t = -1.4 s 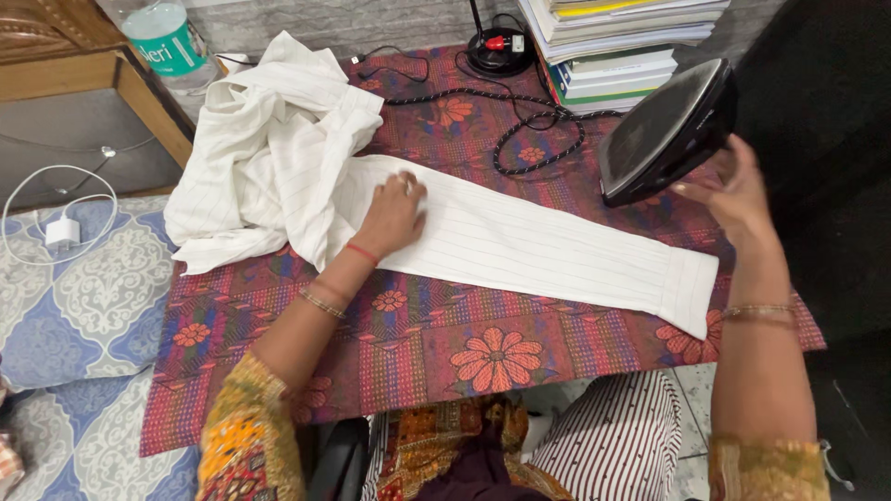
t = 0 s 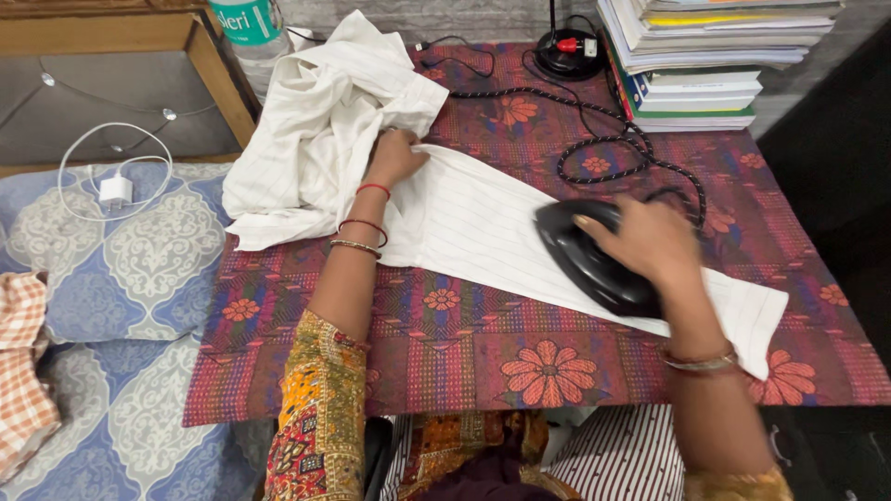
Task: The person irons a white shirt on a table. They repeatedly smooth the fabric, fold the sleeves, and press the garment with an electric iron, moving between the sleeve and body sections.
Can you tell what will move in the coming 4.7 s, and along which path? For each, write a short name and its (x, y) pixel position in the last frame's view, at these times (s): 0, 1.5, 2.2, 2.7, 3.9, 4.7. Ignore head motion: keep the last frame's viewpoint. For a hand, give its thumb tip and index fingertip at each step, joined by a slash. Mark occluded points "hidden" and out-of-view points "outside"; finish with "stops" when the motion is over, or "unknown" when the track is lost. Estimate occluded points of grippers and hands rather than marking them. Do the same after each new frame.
black electric iron: (604, 259) (491, 227) (609, 237) (475, 185) (677, 277) (534, 273)
left hand: (424, 156)/(416, 147) (446, 139)/(441, 163) (432, 154)/(430, 151) (413, 133)/(417, 135) (483, 188)/(451, 151) (419, 128)/(425, 114)
right hand: (580, 224)/(619, 212) (467, 180)/(505, 173) (576, 220)/(617, 205) (447, 162)/(491, 150) (651, 254)/(697, 241) (501, 269)/(544, 248)

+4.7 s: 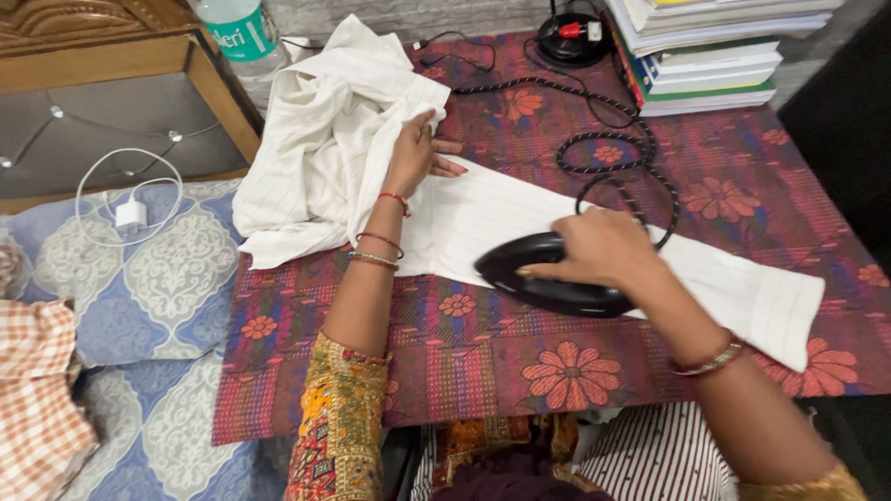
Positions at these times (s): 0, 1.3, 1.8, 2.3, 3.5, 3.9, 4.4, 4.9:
black electric iron: (557, 277) (462, 223) (529, 243) (691, 260) (532, 191) (515, 191) (613, 220) (736, 244)
left hand: (426, 130)/(431, 113) (441, 111)/(462, 111) (481, 191)/(485, 157) (503, 193)/(477, 152) (437, 122)/(431, 149) (440, 123)/(436, 157) (486, 171)/(453, 153) (510, 193)/(474, 160)
right hand: (522, 275)/(566, 248) (454, 168)/(469, 151) (517, 184)/(541, 176) (664, 228)/(710, 207) (495, 174)/(533, 149) (478, 173)/(518, 146) (579, 200)/(620, 177) (726, 232)/(736, 190)

